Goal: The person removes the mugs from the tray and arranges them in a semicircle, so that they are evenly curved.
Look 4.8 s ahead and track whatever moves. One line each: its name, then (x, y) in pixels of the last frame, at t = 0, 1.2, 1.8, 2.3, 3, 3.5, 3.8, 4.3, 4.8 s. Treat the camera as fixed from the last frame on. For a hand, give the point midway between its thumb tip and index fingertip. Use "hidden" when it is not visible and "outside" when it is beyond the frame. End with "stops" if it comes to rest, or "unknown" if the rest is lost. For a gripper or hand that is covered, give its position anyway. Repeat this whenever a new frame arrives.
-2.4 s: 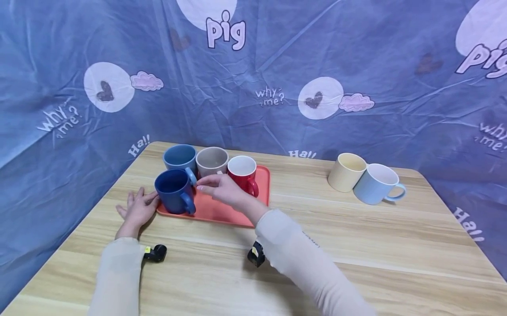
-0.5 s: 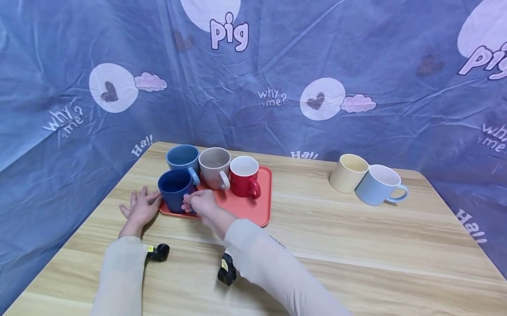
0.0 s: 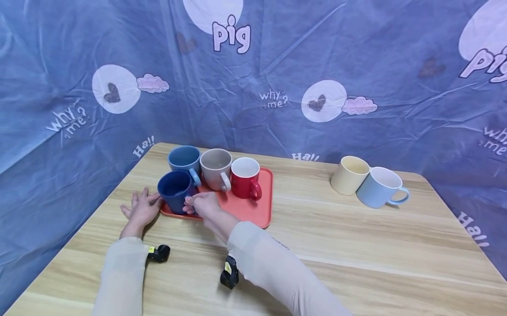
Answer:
dark navy blue mug: (177, 192) (190, 191) (218, 192) (252, 196) (310, 197) (349, 203) (365, 207) (387, 211) (403, 217)
right hand: (187, 201) (207, 199) (239, 202) (274, 209) (336, 213) (377, 222) (394, 227) (415, 232) (429, 235)

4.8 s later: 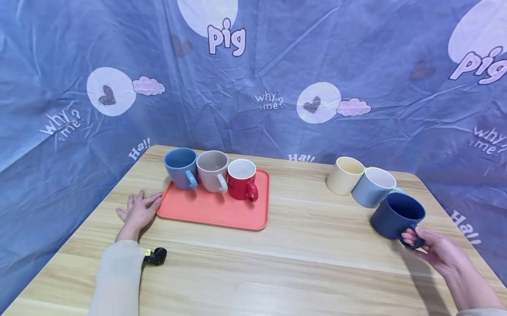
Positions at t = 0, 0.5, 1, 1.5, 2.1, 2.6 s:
right hand: (422, 233) (427, 230) (427, 225) (426, 223) stops

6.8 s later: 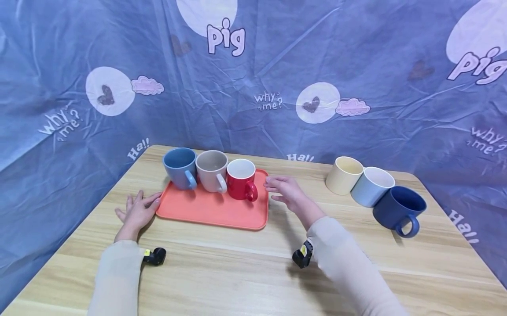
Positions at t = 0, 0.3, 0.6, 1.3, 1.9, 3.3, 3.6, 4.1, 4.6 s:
red mug with white interior: (241, 179) (241, 179) (241, 179) (241, 179) (241, 179) (297, 194) (315, 204) (350, 216) (378, 228)
right hand: (271, 181) (259, 186) (253, 187) (250, 185) (251, 186) (314, 209) (335, 221) (374, 236) (404, 248)

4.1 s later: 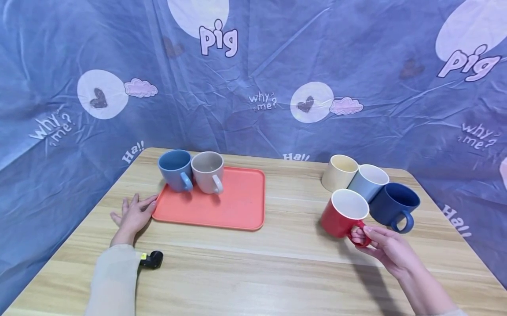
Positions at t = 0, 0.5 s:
red mug with white interior: (345, 213) (373, 224)
right hand: (369, 233) (399, 244)

